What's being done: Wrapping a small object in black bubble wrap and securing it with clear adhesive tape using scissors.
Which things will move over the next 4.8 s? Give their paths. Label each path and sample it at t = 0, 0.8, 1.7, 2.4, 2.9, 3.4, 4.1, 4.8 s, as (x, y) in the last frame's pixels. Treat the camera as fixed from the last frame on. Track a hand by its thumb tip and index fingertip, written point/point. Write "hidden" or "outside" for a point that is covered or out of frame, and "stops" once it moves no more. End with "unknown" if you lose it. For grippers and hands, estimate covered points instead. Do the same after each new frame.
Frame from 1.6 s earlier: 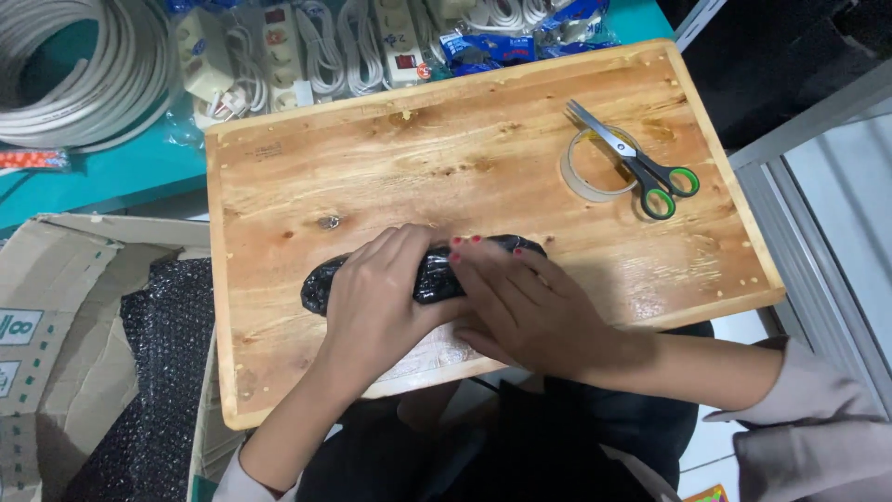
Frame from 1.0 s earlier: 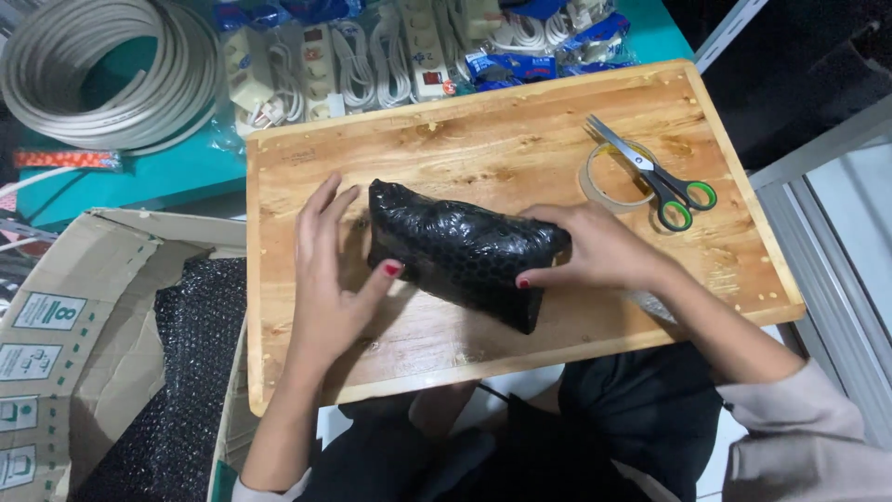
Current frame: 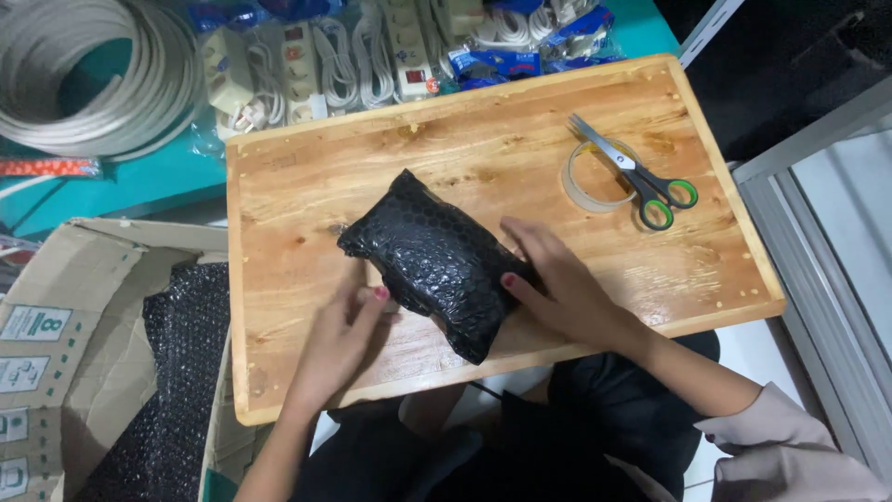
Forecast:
black bubble-wrapped package: (435, 264) outside outside outside outside hidden hidden hidden
roll of clear adhesive tape: (601, 174) (601, 174) (601, 174) (601, 174) (601, 174) (601, 174) (601, 174) (592, 151)
black and green handled scissors: (636, 172) (636, 172) (636, 172) (636, 172) (636, 172) (636, 172) (636, 172) (631, 141)
left hand: (387, 289)/(362, 263) outside unknown
right hand: (497, 284)/(495, 228) outside unknown

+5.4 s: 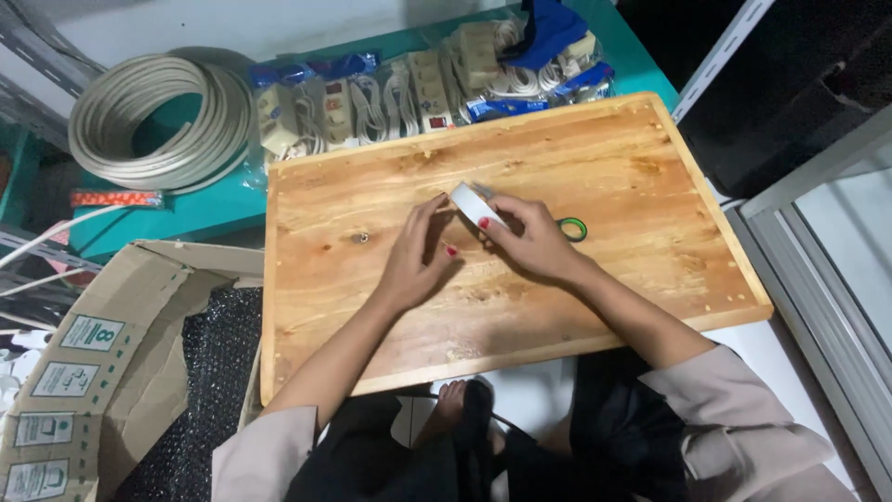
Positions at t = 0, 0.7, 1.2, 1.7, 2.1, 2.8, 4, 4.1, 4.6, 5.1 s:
roll of clear adhesive tape: (478, 211) (491, 169) (454, 120) (453, 144) (451, 184) (446, 185) (423, 189) (432, 187) (444, 182) (432, 183)
left hand: (456, 247)/(444, 192) (449, 242)/(445, 85) (444, 150)/(442, 43) (460, 152)/(436, 86) (442, 169)/(440, 150) (420, 173)/(431, 149) (379, 155)/(420, 145) (416, 169)/(434, 149) (432, 181)/(438, 149) (407, 168)/(421, 143)
right hand: (476, 222)/(479, 231) (459, 245)/(475, 229) (456, 131)/(428, 147) (435, 110)/(425, 139) (443, 172)/(427, 178) (450, 201)/(434, 183) (433, 215)/(431, 213) (441, 218)/(440, 213) (456, 210)/(425, 195) (453, 202)/(424, 209)

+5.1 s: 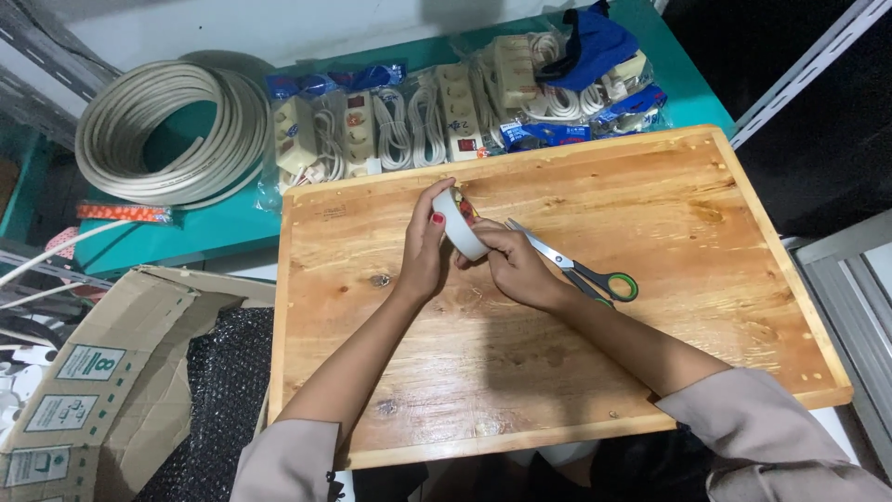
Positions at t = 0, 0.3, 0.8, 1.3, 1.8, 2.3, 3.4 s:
left hand: (438, 214)/(451, 182) (473, 230)/(462, 189) (449, 215)/(455, 214) (461, 239)/(466, 193) (453, 221)/(446, 167) (458, 227)/(441, 168) (451, 211)/(437, 175)
right hand: (485, 248)/(453, 256) (484, 256)/(461, 251) (486, 261)/(475, 265) (466, 233)/(469, 265) (464, 260)/(442, 223) (480, 222)/(476, 257) (459, 240)/(450, 238)

